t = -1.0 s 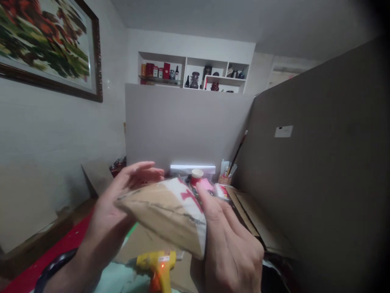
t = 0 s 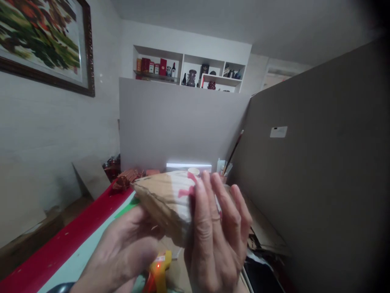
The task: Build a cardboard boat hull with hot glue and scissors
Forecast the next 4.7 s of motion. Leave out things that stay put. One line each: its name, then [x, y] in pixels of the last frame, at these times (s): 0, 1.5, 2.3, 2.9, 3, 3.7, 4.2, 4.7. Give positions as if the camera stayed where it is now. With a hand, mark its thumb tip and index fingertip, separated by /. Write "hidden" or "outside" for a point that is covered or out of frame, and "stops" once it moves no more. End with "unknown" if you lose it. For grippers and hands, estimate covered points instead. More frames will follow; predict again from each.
cardboard boat hull: [171, 205] [176, 225] [172, 237] [174, 242] [175, 241] [172, 232] [169, 262] [166, 267]
left hand: [167, 227]/[178, 190] [169, 228]/[172, 243] [175, 239]/[181, 237] [167, 241]/[161, 254] [169, 243]/[164, 256] [166, 219]/[170, 224] [168, 214]/[166, 233] [172, 222]/[161, 245]
right hand: [201, 219]/[199, 186] [176, 249]/[173, 224] [174, 231]/[171, 218] [171, 229]/[165, 247] [175, 233]/[170, 247] [201, 198]/[192, 202] [176, 231]/[174, 252] unknown

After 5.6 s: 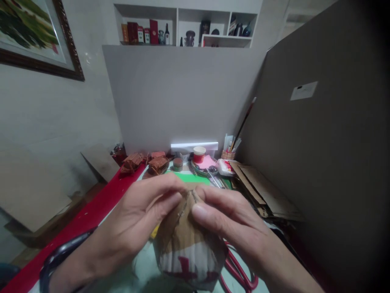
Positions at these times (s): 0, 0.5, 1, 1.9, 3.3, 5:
cardboard boat hull: [186, 243] [188, 238] [186, 234] [185, 231] [182, 220] [168, 264]
left hand: [186, 190]/[191, 208] [162, 158]/[154, 176] [179, 180]/[181, 193] [177, 175]/[169, 186] [183, 191]/[178, 211] unknown
right hand: [188, 208]/[196, 230] [194, 198]/[210, 217] [196, 192]/[203, 212] unknown

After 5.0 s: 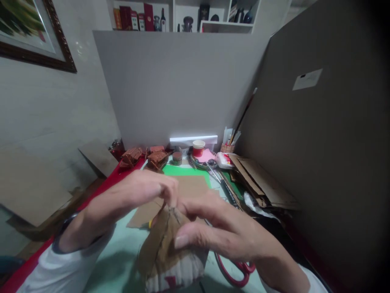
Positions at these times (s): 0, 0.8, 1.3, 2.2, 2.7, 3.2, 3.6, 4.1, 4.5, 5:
cardboard boat hull: [171, 252] [183, 238] [188, 241] [193, 244] [182, 243] [172, 263] [179, 246] [181, 239] [146, 274] [149, 280]
red-handled scissors: [230, 265] [230, 265] [230, 265] [230, 265] [230, 265] [230, 265] [230, 265] [230, 265] [230, 265] [216, 239]
right hand: [169, 242]/[194, 244] [197, 211]/[202, 222] [207, 184]/[187, 173] [200, 171]/[186, 174] [230, 152]/[225, 145] [224, 216]/[248, 251] [206, 242]/[207, 240] [215, 226]/[210, 237] [239, 241]/[252, 262] [229, 247]/[230, 245]

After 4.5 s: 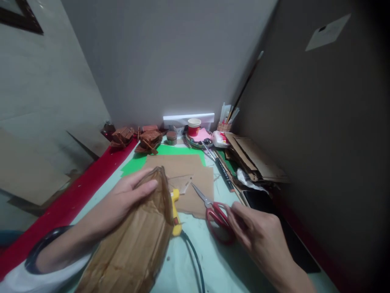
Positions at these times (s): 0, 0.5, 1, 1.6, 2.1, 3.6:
cardboard boat hull: [135, 243] [136, 248] [145, 250] [145, 246] [145, 243] [152, 254]
red-handled scissors: [214, 213] [213, 211] [210, 223] [185, 241] [186, 235] [192, 235]
left hand: [162, 178]/[168, 173] [162, 199]/[173, 200] [167, 205]/[178, 209] [163, 194]/[166, 205] [162, 194]/[166, 201] [170, 204]/[182, 194]
right hand: [229, 211]/[239, 228] [219, 216]/[220, 215] [203, 248]/[201, 216] [183, 259]/[179, 226] [182, 262]/[178, 223] [184, 255]/[182, 224]

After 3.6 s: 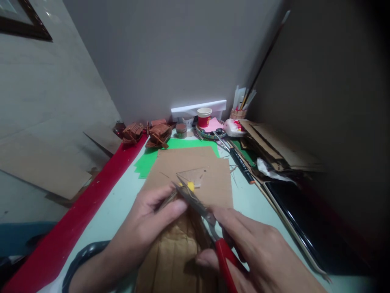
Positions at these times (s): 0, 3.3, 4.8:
cardboard boat hull: [174, 252] [69, 209] [77, 207]
left hand: [188, 198]/[200, 186] [164, 212]/[178, 198] [171, 219]/[170, 199]

